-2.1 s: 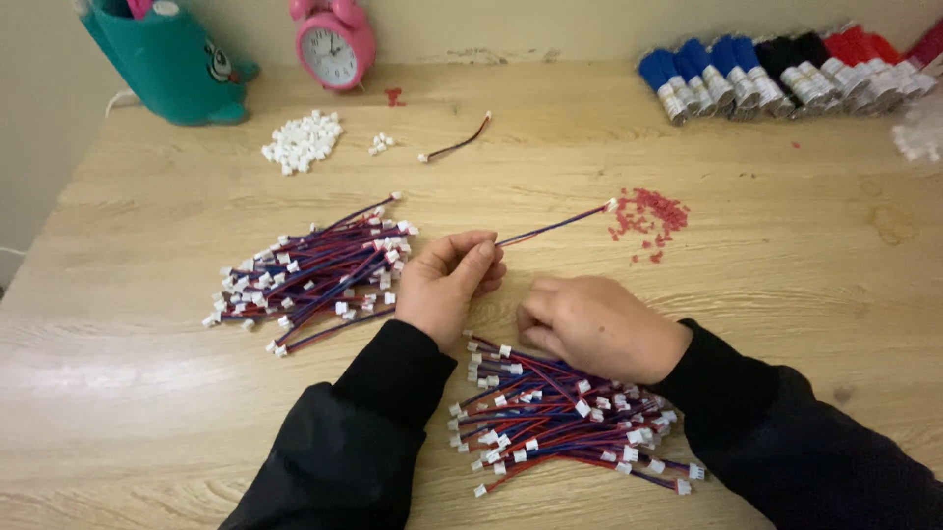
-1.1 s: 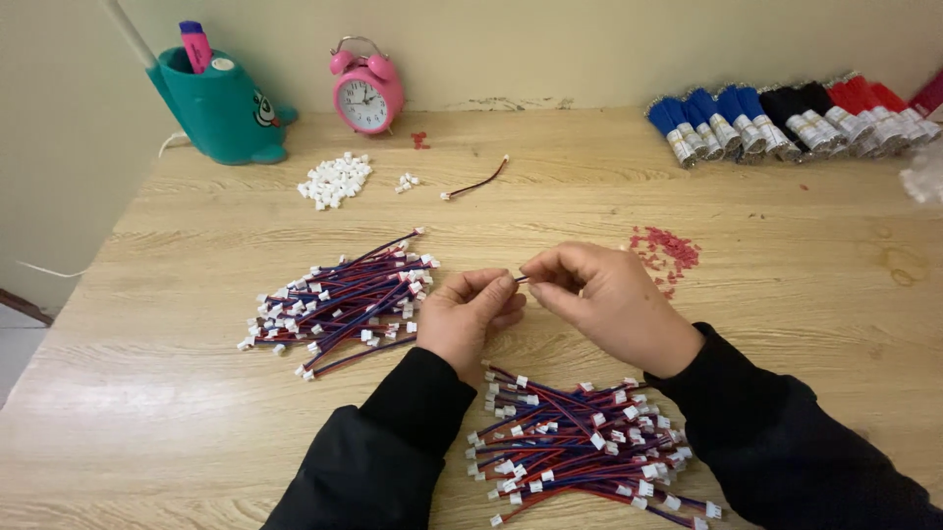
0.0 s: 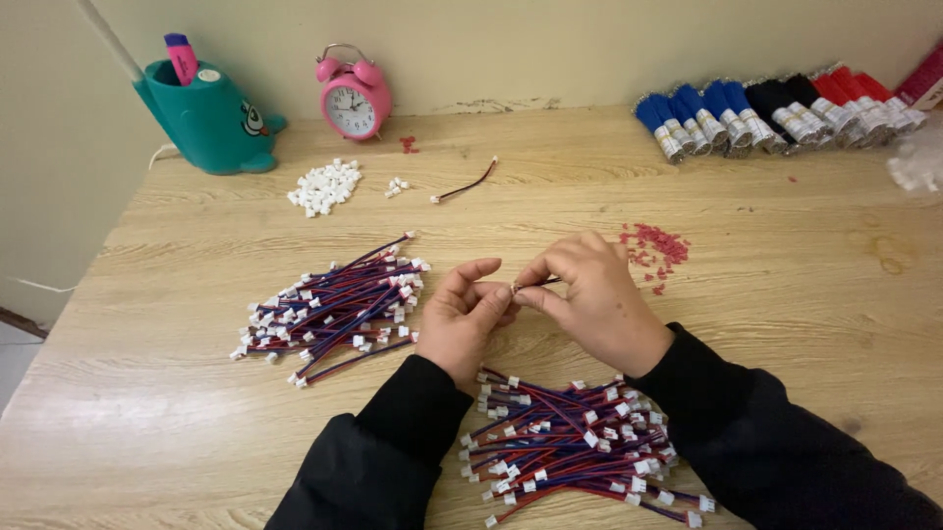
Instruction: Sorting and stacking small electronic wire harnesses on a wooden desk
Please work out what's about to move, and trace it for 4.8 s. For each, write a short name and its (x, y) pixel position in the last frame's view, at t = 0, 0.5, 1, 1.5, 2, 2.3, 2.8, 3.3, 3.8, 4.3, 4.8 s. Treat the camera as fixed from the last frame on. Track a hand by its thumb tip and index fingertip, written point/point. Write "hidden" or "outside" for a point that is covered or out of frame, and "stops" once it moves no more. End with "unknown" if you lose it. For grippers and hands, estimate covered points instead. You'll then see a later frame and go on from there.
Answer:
red and blue wire harness with white connectors: (545, 281) (546, 286) (549, 291) (545, 292) (322, 269) hidden hidden hidden hidden hidden hidden
red and blue wire harness with white connectors: hidden hidden hidden hidden hidden (544, 345) (566, 321) (550, 293) (543, 298) (538, 294) (519, 284)
left hand: (505, 291)/(497, 264) (503, 288)/(495, 260) (503, 290)/(497, 261) (512, 294)/(510, 263) (277, 268)/(279, 258) (387, 275)/(389, 252) (519, 300)/(524, 287) (494, 289)/(498, 274) (490, 290)/(493, 275) (489, 286)/(491, 274) (495, 282)/(493, 271)
right hand: (515, 294)/(523, 287) (513, 292)/(515, 291) (514, 295)/(512, 293) (531, 301)/(524, 295) (540, 424)/(553, 390) (551, 360)/(557, 361) (608, 285)/(598, 279) (638, 294)/(644, 285) (639, 285)/(642, 280) (621, 268)/(626, 266) (533, 291)/(524, 265)

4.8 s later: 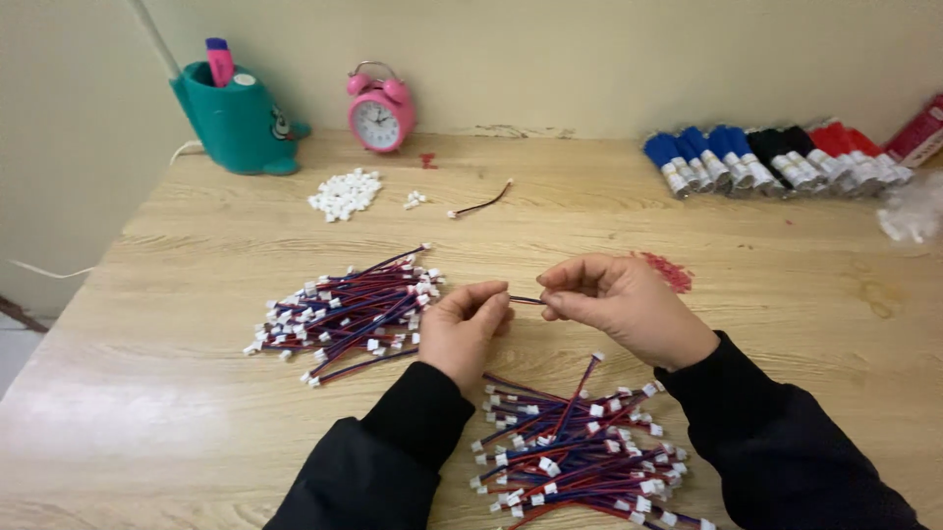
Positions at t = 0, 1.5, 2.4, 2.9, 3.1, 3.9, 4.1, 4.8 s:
red and blue wire harness with white connectors: (530, 300) (549, 305) (545, 308) (554, 306) (454, 270) hidden hidden hidden
red and blue wire harness with white connectors: (576, 395) (576, 395) (576, 395) (576, 395) (576, 395) (588, 354) (605, 309) (605, 356)
left hand: (507, 297)/(505, 286) (510, 302)/(501, 280) (515, 304)/(507, 280) (520, 303)/(511, 267) (402, 271)/(395, 246) (554, 387)/(558, 359) (542, 382)/(547, 355) (559, 348)/(561, 332)
right hand: (549, 307)/(540, 282) (526, 310)/(525, 302) (538, 313)/(529, 306) (541, 310)/(529, 305) (581, 322)/(571, 317) (620, 330)/(613, 337) (649, 305)/(644, 301) (660, 368)/(651, 377)

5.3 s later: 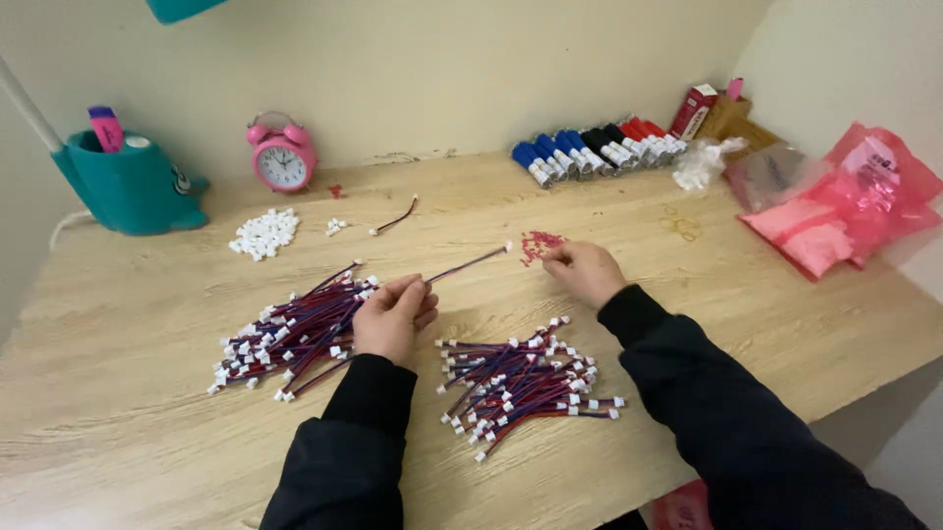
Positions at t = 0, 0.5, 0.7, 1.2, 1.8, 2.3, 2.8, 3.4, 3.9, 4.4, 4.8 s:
red and blue wire harness with white connectors: (467, 264) (477, 246) (485, 248) (484, 250) (455, 259) (470, 244) (475, 249) (478, 252) (488, 254) (324, 266) hidden
left hand: (423, 283)/(419, 278) (437, 266)/(435, 264) (444, 268)/(443, 266) (444, 273)/(443, 269) (437, 269)/(434, 261) (442, 267)/(441, 264) (446, 268)/(436, 261) (446, 268)/(436, 260) (453, 270)/(445, 257) (273, 274)/(271, 264) (383, 291)/(389, 280)
right hand: (546, 265)/(547, 256) (519, 257)/(532, 261) (523, 253)/(534, 264) (520, 264)/(531, 265) (463, 252)/(451, 238) (465, 245)/(463, 239) (458, 249)/(456, 248) (458, 250)/(457, 249) (469, 259)/(464, 257) (503, 338)/(491, 325) (515, 291)/(512, 292)

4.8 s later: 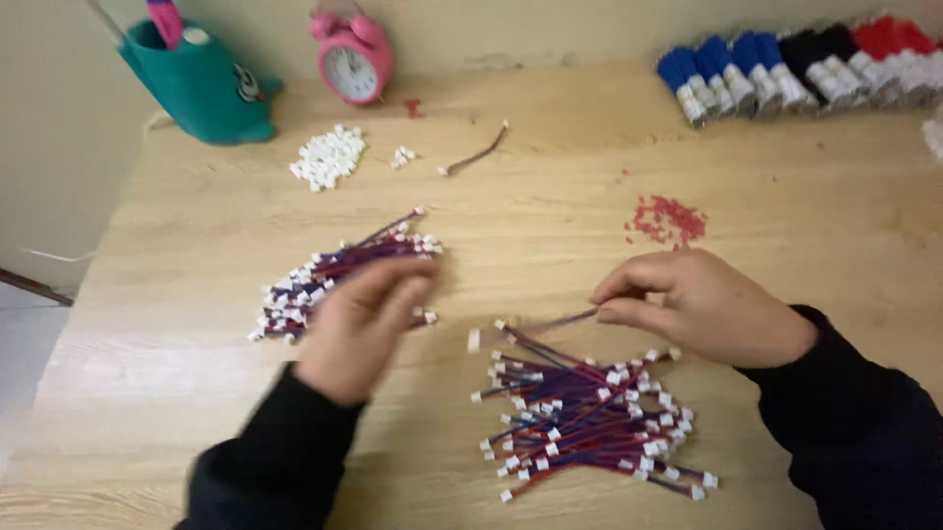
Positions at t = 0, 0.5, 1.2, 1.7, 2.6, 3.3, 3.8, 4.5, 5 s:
red and blue wire harness with white connectors: (548, 324) (571, 267) (567, 247) (564, 254) (547, 246) (553, 254) (554, 254) (567, 270) (565, 268)
left hand: (422, 287)/(435, 270) (506, 268)/(512, 258) (505, 260)/(507, 253) (507, 262)/(511, 256) (497, 250)/(490, 231) (504, 256)/(495, 236) (506, 259)/(495, 235) (507, 262)/(508, 244) (504, 258)/(508, 247)
right hand: (601, 316)/(597, 312) (634, 275)/(633, 282) (656, 175)/(657, 174) (627, 167)/(632, 176) (515, 252)/(504, 244) (516, 261)/(514, 248) (525, 261)/(517, 240) (549, 229)/(537, 220) (542, 233)/(538, 222)

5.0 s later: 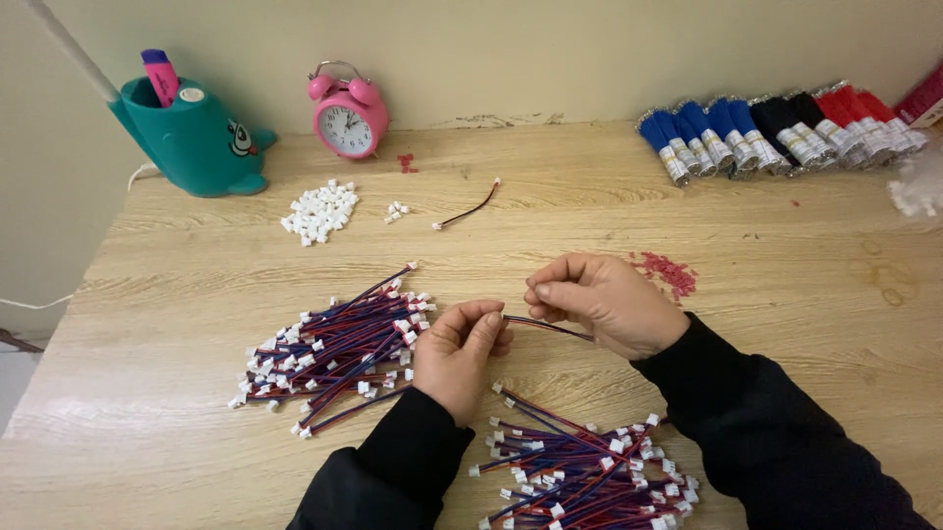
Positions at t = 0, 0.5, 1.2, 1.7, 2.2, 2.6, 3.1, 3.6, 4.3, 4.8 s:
red and blue wire harness with white connectors: (556, 327) (557, 320) (543, 307) (545, 315) (548, 314) (542, 319) (543, 315) (543, 317) (537, 319) (547, 318)
left hand: (495, 317)/(499, 305) (498, 318)/(500, 305) (498, 316)/(488, 296) (504, 319)/(493, 293) (504, 321)/(495, 294) (494, 319)/(486, 293) (493, 316)/(484, 292) (495, 318)/(488, 293) (491, 318)/(483, 291) (500, 323)/(496, 289)
right hand: (534, 295)/(528, 283) (535, 304)/(530, 283) (510, 321)/(508, 309) (511, 327)/(505, 318) (511, 330)/(512, 315) (502, 331)/(501, 321) (508, 321)/(498, 314) (503, 319)/(492, 315) (500, 319)/(495, 321) (512, 330)/(505, 323)

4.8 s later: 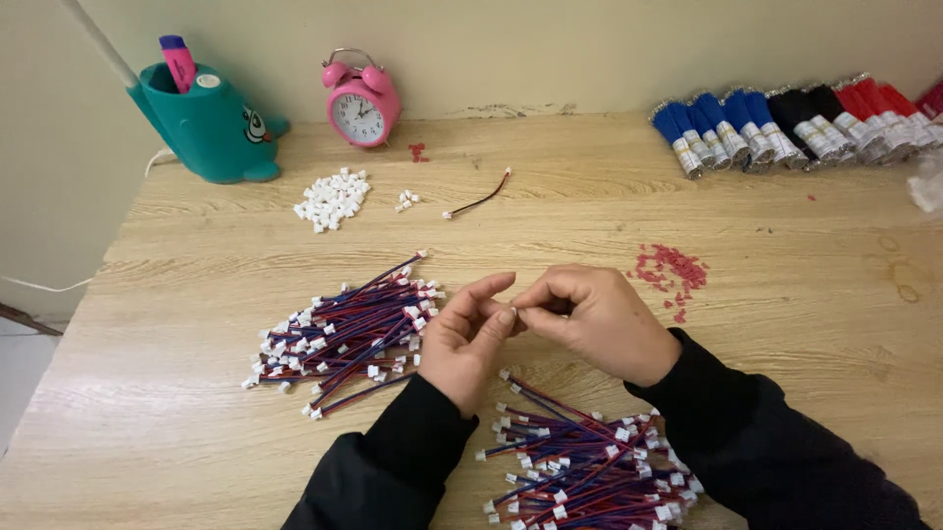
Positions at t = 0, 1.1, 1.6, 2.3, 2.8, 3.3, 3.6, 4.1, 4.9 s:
red and blue wire harness with white connectors: hidden (547, 372) (520, 341) (550, 282) (545, 283) (553, 297) (529, 286) (546, 283) (558, 279)
left hand: (510, 312)/(506, 278) (512, 361)/(522, 352) (469, 334)/(480, 319) (522, 296)/(523, 290) (505, 294)/(505, 284) (509, 296)/(510, 284) (506, 290)/(506, 276) (505, 288)/(494, 264) (506, 291)/(496, 261)
right hand: (521, 318)/(514, 311) (562, 381)/(559, 374) (605, 355)/(596, 343) (624, 278)/(637, 281) (635, 271)/(642, 276) (616, 255)/(618, 249) (540, 282)/(541, 263) (518, 286)/(523, 280) (559, 258)/(554, 244)

